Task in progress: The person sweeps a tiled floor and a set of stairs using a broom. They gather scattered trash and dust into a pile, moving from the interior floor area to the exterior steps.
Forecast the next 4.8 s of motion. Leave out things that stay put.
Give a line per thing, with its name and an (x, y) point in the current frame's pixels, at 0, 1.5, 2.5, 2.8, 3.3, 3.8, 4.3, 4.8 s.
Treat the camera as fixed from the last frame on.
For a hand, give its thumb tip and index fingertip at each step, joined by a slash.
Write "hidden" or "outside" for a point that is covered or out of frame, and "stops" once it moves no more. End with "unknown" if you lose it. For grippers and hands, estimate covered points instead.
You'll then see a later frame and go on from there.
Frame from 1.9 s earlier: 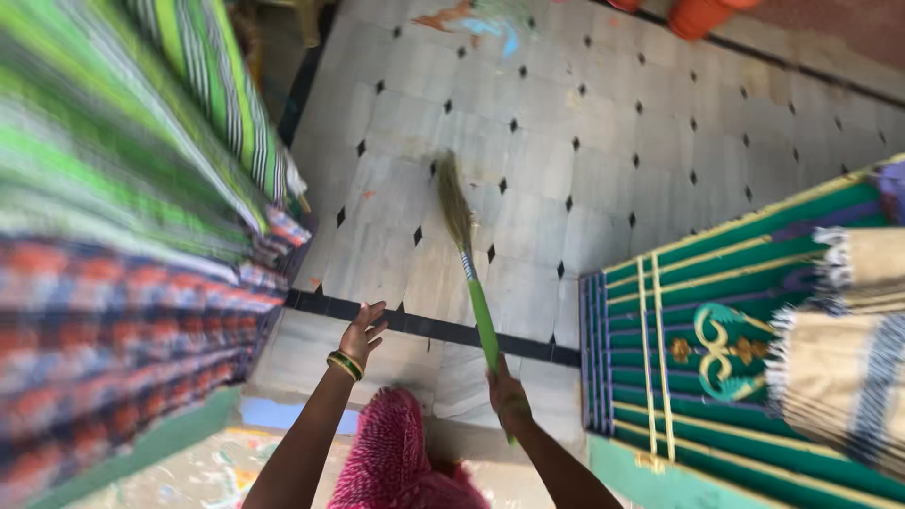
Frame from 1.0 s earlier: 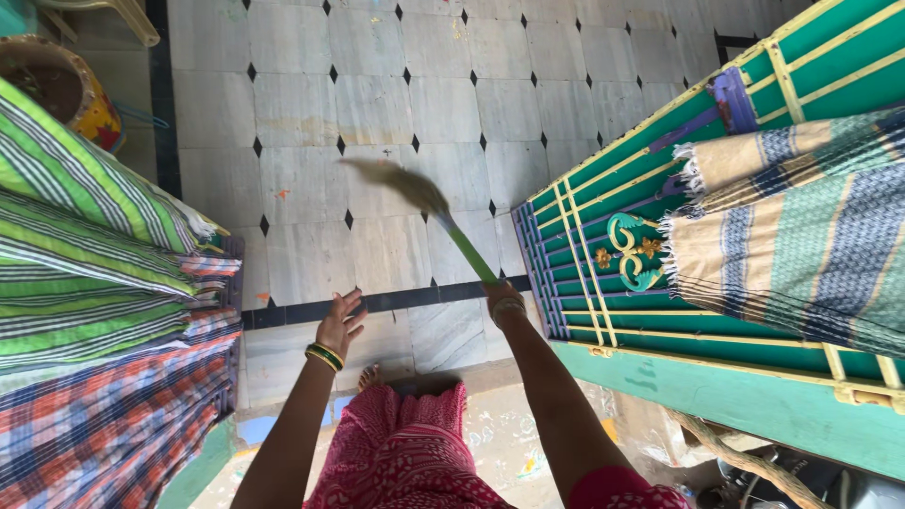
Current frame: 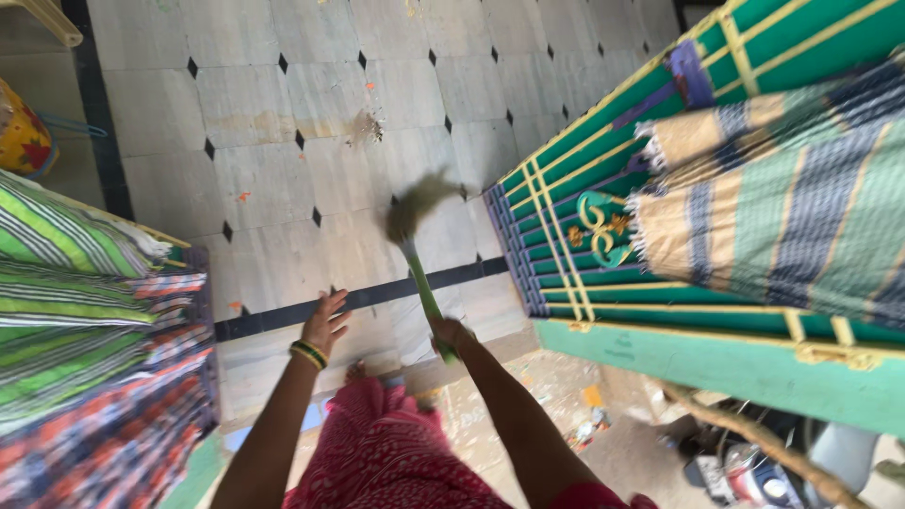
grass broom with green handle: (410, 254) (210, 112) outside outside outside outside outside outside
left hand: (321, 293)/(345, 292) (224, 167)/(251, 169) outside outside outside outside outside outside
right hand: (427, 325)/(431, 339) (333, 203)/(312, 190) (261, 8)/(285, 2) outside outside outside outside outside

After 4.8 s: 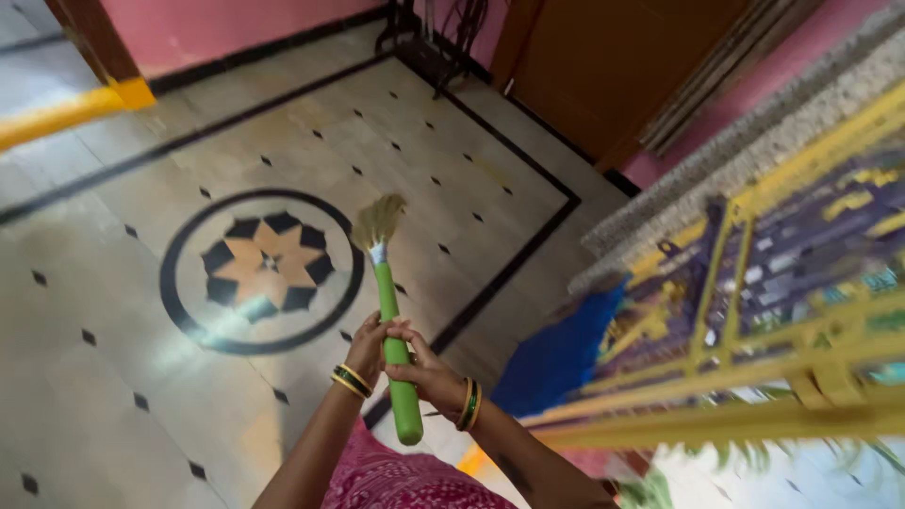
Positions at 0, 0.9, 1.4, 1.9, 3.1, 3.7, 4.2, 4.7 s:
grass broom with green handle: (379, 254) (417, 50) (431, 44) (462, 8) (494, 26) (499, 34) (500, 39) (498, 45)
left hand: (391, 321)/(393, 311) (436, 100)/(438, 106) (468, 60)/(463, 59) (497, 16)/(490, 16) (523, 32)/(518, 32) (527, 42)/(522, 41) (528, 47)/(522, 45) (526, 53)/(521, 51)
right hand: (389, 367)/(388, 332) (459, 135)/(452, 115) (501, 30)/(496, 22) outside (551, 3)/(553, 3) (558, 8)/(554, 11) stops

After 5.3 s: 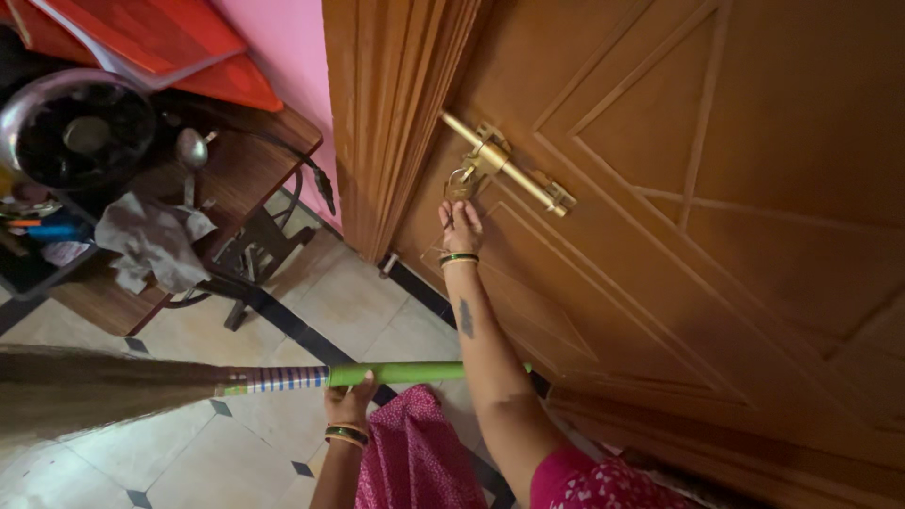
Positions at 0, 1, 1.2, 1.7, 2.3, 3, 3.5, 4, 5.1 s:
grass broom with green handle: (290, 378) (299, 375) (297, 378) (294, 394) (281, 395) (207, 489) outside (444, 508) (525, 315)
brass padlock: (460, 187) (466, 198) (371, 220) (223, 184) stops
brass sliding door bolt: (502, 163) (502, 163) (502, 163) (502, 163) (531, 184) (597, 117) hidden hidden hidden
brown wooden door: (672, 233) (672, 233) (672, 233) (672, 233) (672, 233) (562, 102) hidden hidden hidden
left hand: (369, 374)/(358, 369) (379, 373)/(368, 368) (379, 372)/(369, 370) (375, 385)/(366, 382) (364, 385)/(351, 383) (281, 407)/(266, 415) (366, 404)/(354, 422) (446, 366)/(428, 404) (504, 205)/(495, 263)
right hand: (459, 201)/(459, 196) (471, 190)/(470, 188) (414, 208)/(408, 205) (373, 177)/(392, 161) (501, 171)/(489, 176) (403, 177)/(409, 176) (399, 310)/(387, 313) (671, 277)/(684, 295) outside

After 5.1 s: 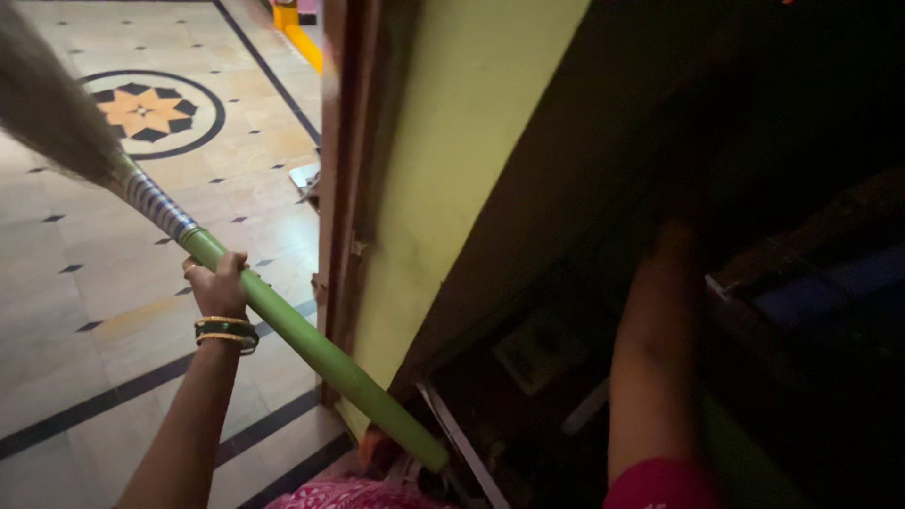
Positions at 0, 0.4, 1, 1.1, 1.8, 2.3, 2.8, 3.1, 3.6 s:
grass broom with green handle: (160, 208) (156, 229) (36, 248) (24, 246) (75, 188) outside (165, 434) (217, 378) outside
left hand: (237, 254)/(208, 251) (233, 267)/(210, 268) (132, 283)/(107, 282) (107, 291)/(90, 291) (20, 316)/outside (83, 366)/(65, 388) (197, 375)/(202, 395) (222, 373)/(229, 390) (249, 359)/(262, 372)
right hand: (577, 287)/(594, 285) (447, 316)/(468, 291) (162, 341)/(163, 330) (151, 323)/(155, 318) (117, 208)/(132, 205) (56, 274)/(43, 278) (148, 328)/(129, 356) (105, 306)/(114, 323) (77, 417)/(83, 425)

